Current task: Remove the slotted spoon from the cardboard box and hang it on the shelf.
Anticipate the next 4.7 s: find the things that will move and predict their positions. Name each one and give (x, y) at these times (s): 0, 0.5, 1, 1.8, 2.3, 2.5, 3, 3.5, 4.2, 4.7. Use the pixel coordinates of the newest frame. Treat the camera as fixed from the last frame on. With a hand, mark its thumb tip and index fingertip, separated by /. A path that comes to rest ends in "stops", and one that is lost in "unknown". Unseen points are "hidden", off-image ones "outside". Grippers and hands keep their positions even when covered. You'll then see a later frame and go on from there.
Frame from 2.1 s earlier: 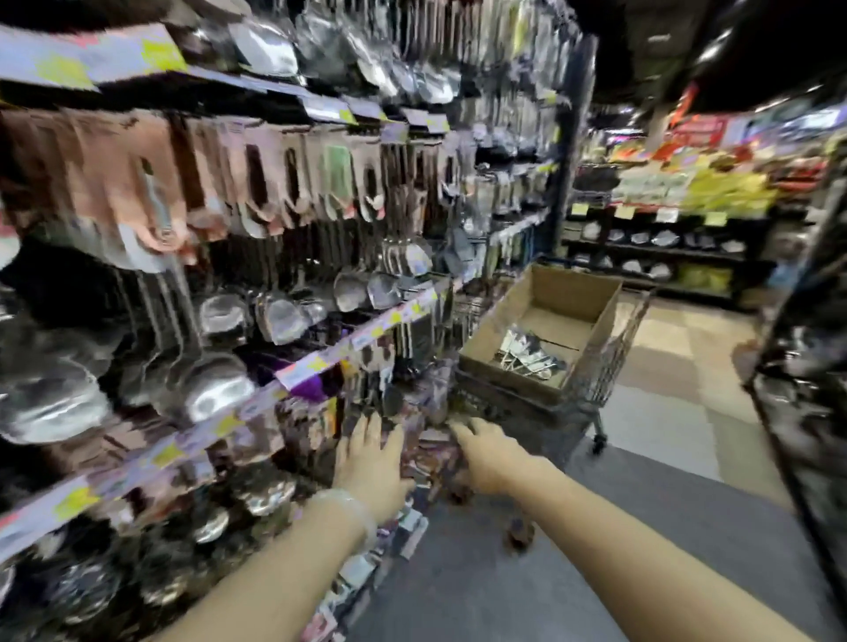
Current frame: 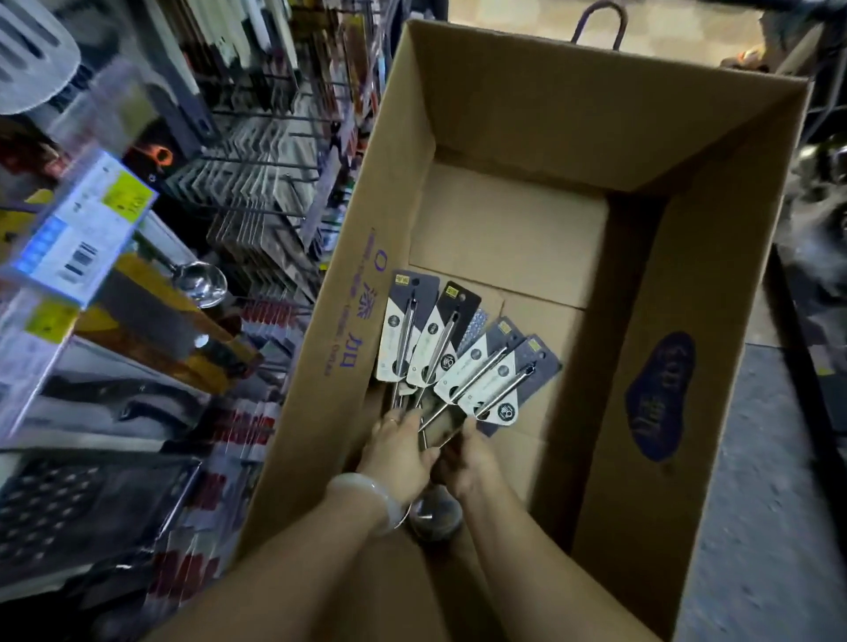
steel ladle on black-and-white card: (430, 418) (465, 403) (398, 410) (383, 398) outside hidden hidden hidden hidden hidden
steel ladle on black-and-white card: (457, 433) (457, 433) (457, 433) (470, 404) (466, 598) hidden hidden hidden hidden hidden
left hand: (433, 440)/(420, 402) (467, 381)/(475, 390) (417, 381)/(427, 394) (397, 365)/(409, 372) (266, 615)/outside unknown

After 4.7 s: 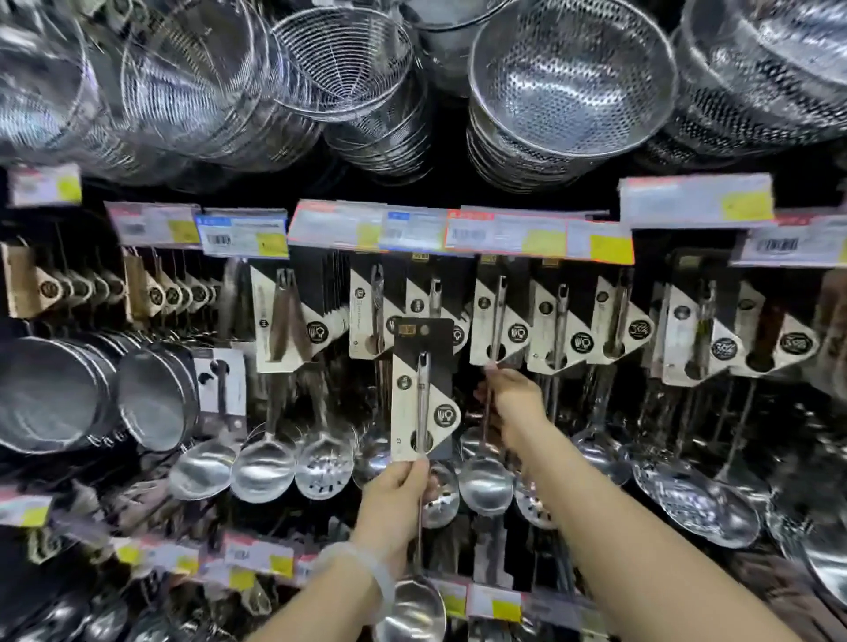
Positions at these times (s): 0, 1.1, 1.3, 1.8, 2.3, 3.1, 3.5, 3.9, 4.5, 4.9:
steel ladle on black-and-white card: (421, 482) (498, 429) (493, 418) (492, 395) (490, 370) (482, 372) hidden hidden hidden hidden
steel ladle on black-and-white card: (491, 384) (540, 372) (540, 372) hidden hidden hidden hidden hidden hidden hidden
left hand: (425, 455)/(438, 473) (511, 403)/(527, 419) (505, 390)/(519, 399) (501, 437)/(496, 419) (483, 416)/(485, 402) outside/(819, 604) outside unknown
right hand: (485, 361)/(481, 371) (503, 359)/(516, 332) (498, 348)/(513, 324) (496, 326)/(513, 306) (493, 318)/(517, 301) outside outside unknown

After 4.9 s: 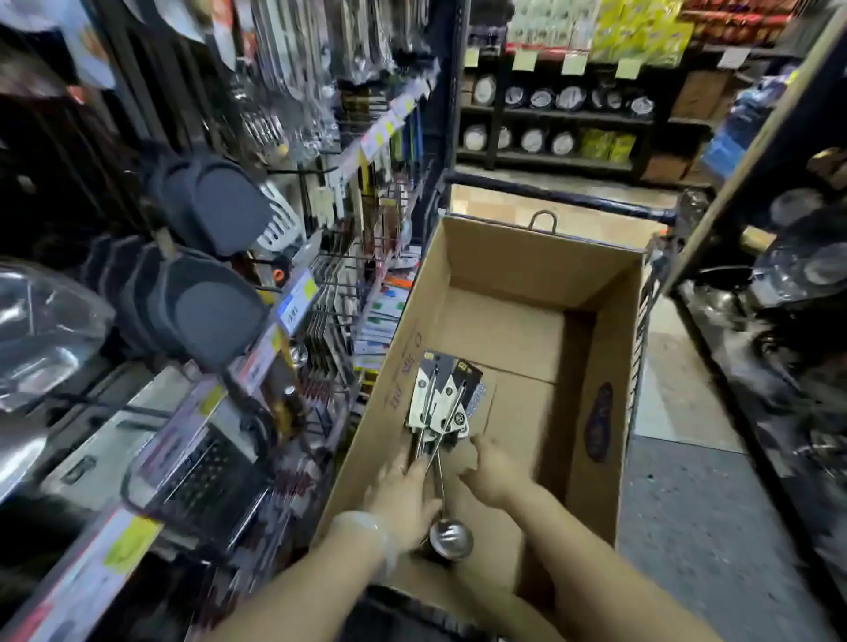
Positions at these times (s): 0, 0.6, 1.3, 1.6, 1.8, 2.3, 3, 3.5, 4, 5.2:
steel ladle on black-and-white card: (433, 447) (436, 436) (427, 431) (430, 432) (430, 429) (432, 412) (409, 395) (403, 399) (404, 400) (350, 447)
steel ladle on black-and-white card: (422, 441) (422, 441) (422, 441) hidden hidden hidden (425, 428) (423, 433) (423, 435) (437, 390)
left hand: (438, 492)/(428, 444) (426, 441)/(420, 422) (424, 436)/(412, 425) (428, 441)/(415, 430) (433, 433)/(426, 430) (430, 412)/(438, 421) (407, 396)/(416, 398) (404, 399)/(412, 398) (404, 398)/(414, 399) (351, 425)/(364, 433)
right hand: (462, 467)/(474, 435) (437, 427)/(422, 436) (432, 422)/(423, 431) (434, 424)/(429, 430) (432, 420)/(427, 423) (433, 410)/(431, 407) (420, 424)/(408, 429) (416, 427)/(410, 428) (414, 425)/(414, 426) (431, 376)/(432, 388)

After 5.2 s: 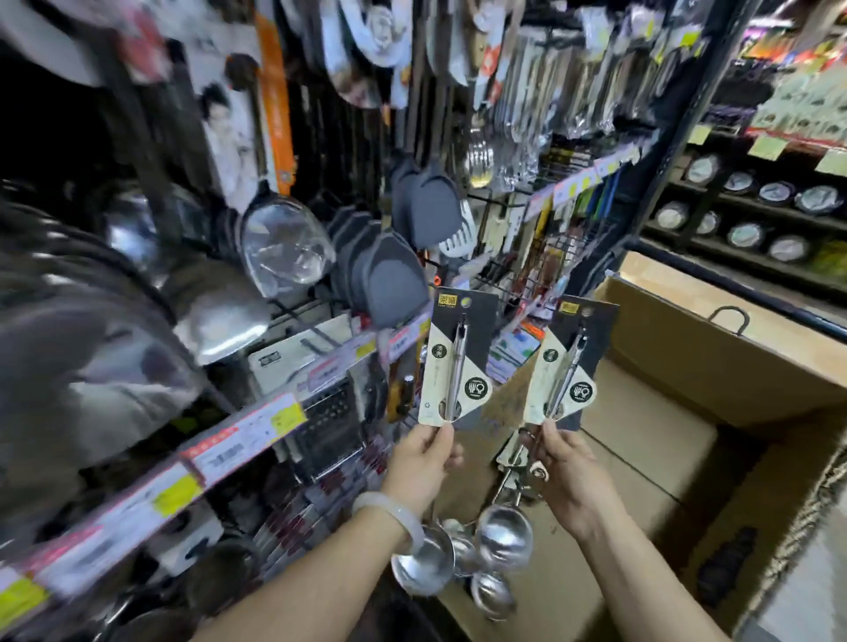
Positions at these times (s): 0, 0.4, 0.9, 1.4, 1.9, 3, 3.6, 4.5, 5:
steel ladle on black-and-white card: (443, 442) outside hidden hidden hidden hidden hidden hidden hidden
steel ladle on black-and-white card: (541, 433) (198, 592) hidden hidden hidden hidden hidden hidden hidden
left hand: (449, 426)/(459, 438) outside unknown
right hand: (540, 418)/(537, 430) (184, 578)/(169, 625) unknown

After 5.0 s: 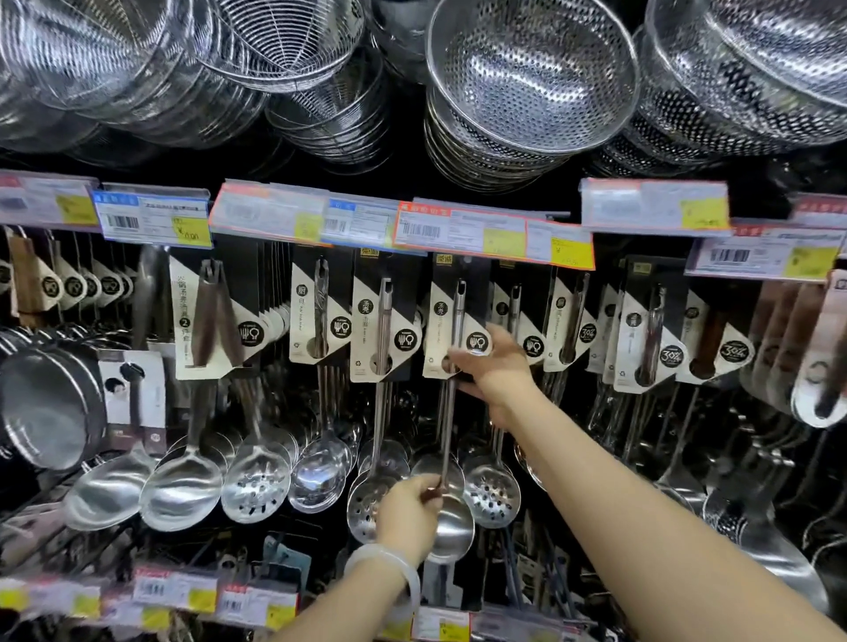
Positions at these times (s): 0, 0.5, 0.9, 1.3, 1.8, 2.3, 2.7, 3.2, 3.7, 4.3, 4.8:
left hand: (434, 496)/(442, 474) (443, 485)/(419, 435) (679, 577)/(680, 496) outside unknown
right hand: (448, 349)/(463, 323) (446, 374)/(474, 339) (688, 579)/(678, 551) outside unknown

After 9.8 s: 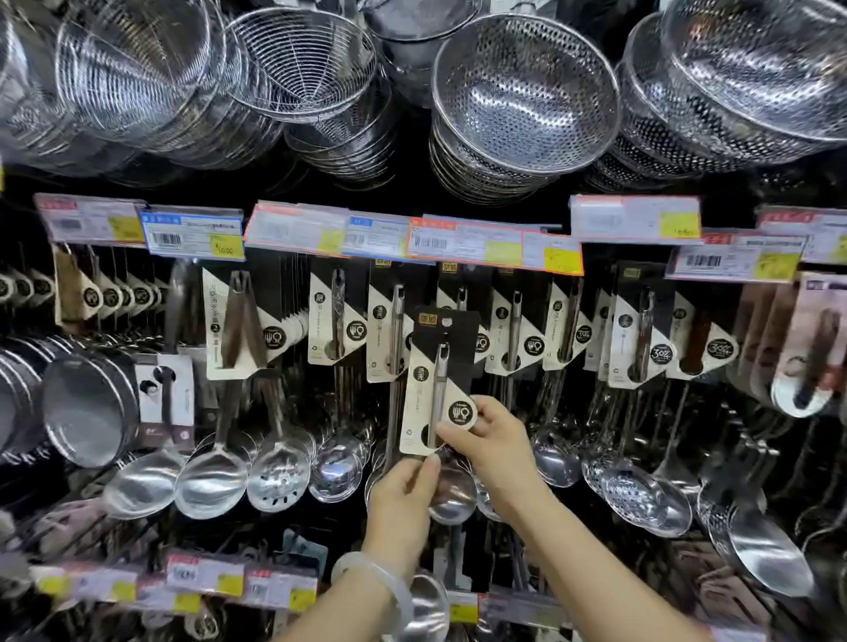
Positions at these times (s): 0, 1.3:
steel ladle on black-and-white card: (427, 474) (453, 397)
left hand: (433, 455)/(451, 462) (455, 416)/(447, 398)
right hand: (433, 428)/(442, 409) (472, 370)/(479, 369)

